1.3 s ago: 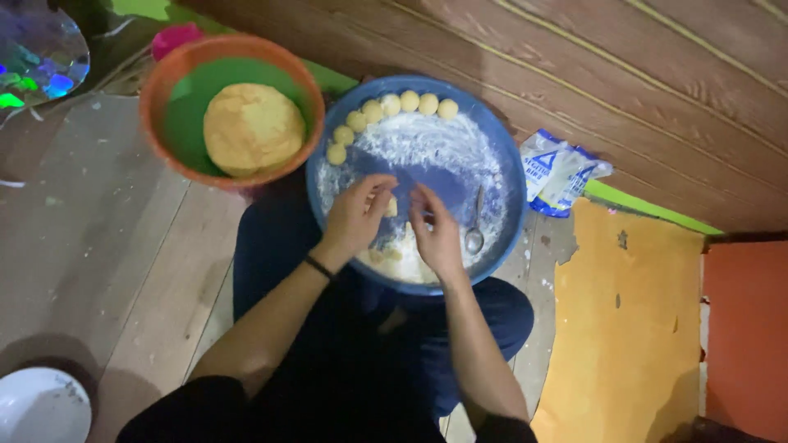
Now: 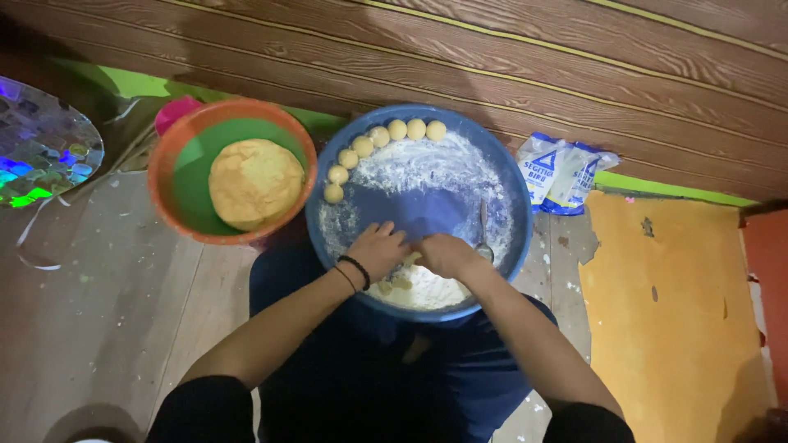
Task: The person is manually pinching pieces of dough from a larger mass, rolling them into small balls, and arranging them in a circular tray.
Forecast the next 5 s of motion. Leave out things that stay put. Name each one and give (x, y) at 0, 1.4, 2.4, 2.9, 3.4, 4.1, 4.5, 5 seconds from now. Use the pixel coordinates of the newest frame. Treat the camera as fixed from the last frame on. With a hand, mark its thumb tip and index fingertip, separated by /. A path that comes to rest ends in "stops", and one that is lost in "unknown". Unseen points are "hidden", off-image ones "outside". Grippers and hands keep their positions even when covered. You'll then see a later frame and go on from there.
elongated strip of yellow dough: hidden (381, 247) (369, 254) (369, 254) (369, 254) (386, 246) (387, 253) (405, 258)
left hand: (400, 255)/(402, 247) (380, 256)/(373, 244) (478, 236)/(463, 221) (484, 218)/(478, 221) (428, 239)/(435, 214) (381, 260)/(380, 236) (388, 270)/(387, 248) (403, 255)/(400, 253)
right hand: (413, 260)/(418, 255) (442, 221)/(442, 207) (466, 228)/(462, 215) (432, 202)/(444, 177) (441, 235)/(438, 228) (385, 290)/(386, 280) (389, 267)/(390, 244) (426, 260)/(416, 263)

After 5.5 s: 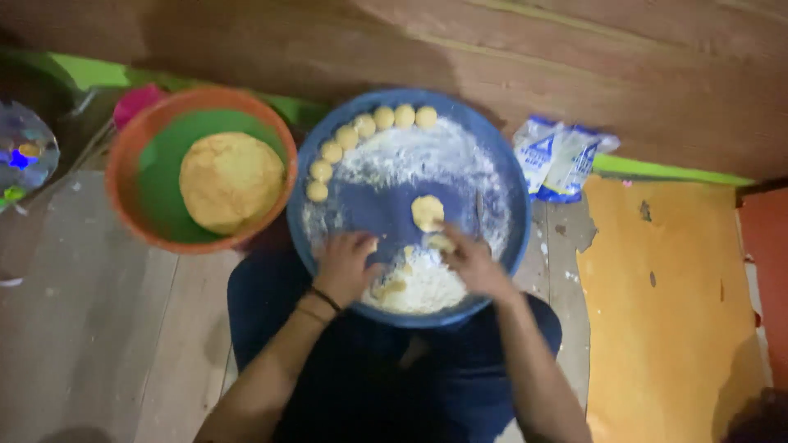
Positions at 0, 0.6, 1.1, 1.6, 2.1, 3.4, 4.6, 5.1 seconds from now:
elongated strip of yellow dough: (368, 246) (364, 235) (346, 239) stops
left hand: (379, 266)/(377, 237) (361, 237)/(361, 232) (401, 284)/(394, 279) (398, 284)/(396, 279) (421, 244)/(420, 242) (426, 220)/(423, 215) (425, 222)/(417, 223) (427, 218)/(418, 198)
right hand: (447, 255)/(436, 223) (404, 262)/(398, 246) (413, 261)/(409, 255) (433, 213)/(433, 210) (426, 241)/(425, 213) (426, 230)/(424, 216) (441, 238)/(431, 213) (441, 233)/(443, 199)

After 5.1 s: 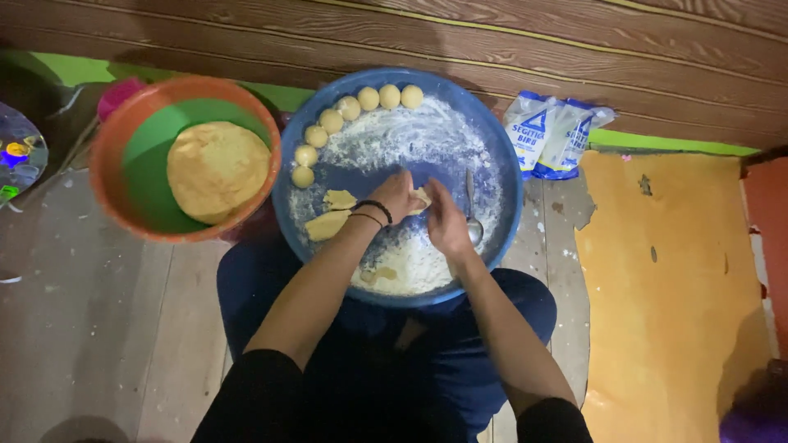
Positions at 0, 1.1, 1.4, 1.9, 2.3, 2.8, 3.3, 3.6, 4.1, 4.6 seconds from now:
left hand: (417, 199)/(407, 178) (389, 213)/(393, 204) (396, 238)/(399, 225) (421, 200)/(421, 193) (423, 200)/(417, 200) (424, 201)/(414, 206) (416, 195)/(413, 202) (408, 192)/(398, 199) (403, 199)/(401, 204) (407, 204)/(401, 204)
right hand: (431, 214)/(432, 178) (386, 265)/(386, 261) (408, 233)/(406, 229) (430, 202)/(431, 199) (425, 220)/(420, 198) (416, 226)/(416, 199) (414, 222)/(415, 197) (419, 212)/(425, 192) (412, 179)/(416, 178) (416, 163)/(419, 141)

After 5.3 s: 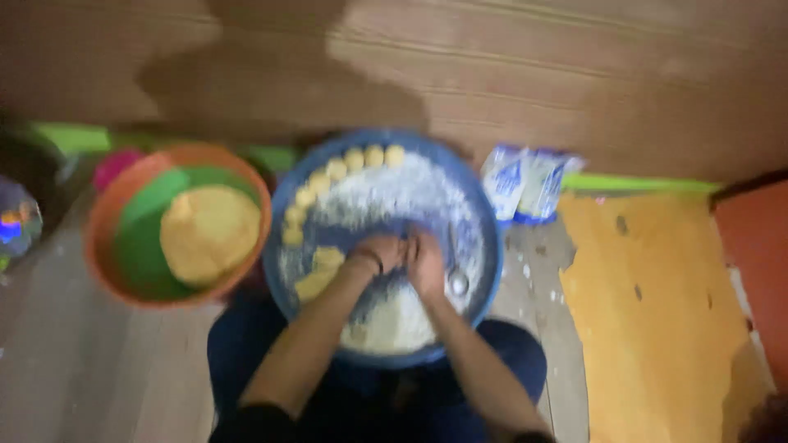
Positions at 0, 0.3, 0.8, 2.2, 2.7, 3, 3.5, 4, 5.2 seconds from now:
left hand: (408, 244)/(397, 252) (399, 237)/(395, 237) (404, 262)/(403, 256) (411, 276)/(407, 264) (419, 277)/(412, 264) (409, 269)/(406, 264) (411, 252)/(408, 254) (404, 256)/(404, 250) (408, 249)/(396, 259)
right hand: (411, 235)/(411, 229) (408, 225)/(411, 219) (415, 225)/(419, 208) (420, 225)/(424, 215) (419, 214)/(427, 198) (425, 224)/(425, 216) (425, 241)/(422, 231) (413, 233)/(416, 228) (418, 233)/(419, 227)

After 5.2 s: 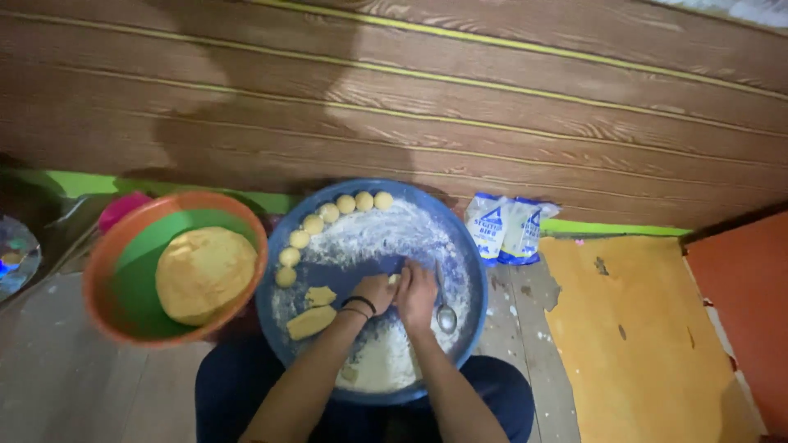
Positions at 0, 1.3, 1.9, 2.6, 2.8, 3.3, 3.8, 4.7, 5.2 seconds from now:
round lump of yellow dough: (394, 281) (403, 294) (400, 293) (397, 292) (399, 290) (392, 291) (384, 292) hidden hidden
left hand: (396, 284)/(385, 294) (398, 295)/(392, 295) (394, 284)/(386, 284) (394, 299)/(390, 293) (398, 302)/(386, 300) (383, 284)/(379, 275) (384, 300)/(386, 282) (392, 308)/(384, 307) (387, 285)/(382, 287)
right hand: (405, 266)/(406, 260) (417, 248)/(414, 245) (405, 258)/(407, 260) (407, 240)/(407, 232) (425, 247)/(422, 239) (394, 268)/(399, 261) (396, 247)/(401, 240) (402, 270)/(399, 263) (396, 262)/(404, 258)

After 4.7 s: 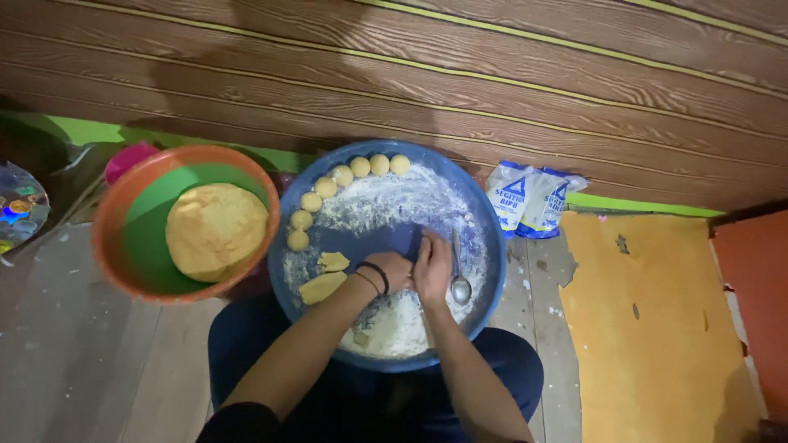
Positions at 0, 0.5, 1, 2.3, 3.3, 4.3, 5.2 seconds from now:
left hand: (413, 278)/(403, 276) (407, 254)/(402, 255) (408, 279)/(403, 266) (406, 274)/(402, 266) (403, 280)/(396, 269) (401, 252)/(397, 252) (401, 269)/(402, 254)
right hand: (426, 239)/(423, 232) (419, 231)/(427, 226) (415, 214)/(422, 209) (406, 245)/(404, 251) (411, 218)/(415, 210) (414, 235)/(417, 229) (417, 236)/(422, 225)

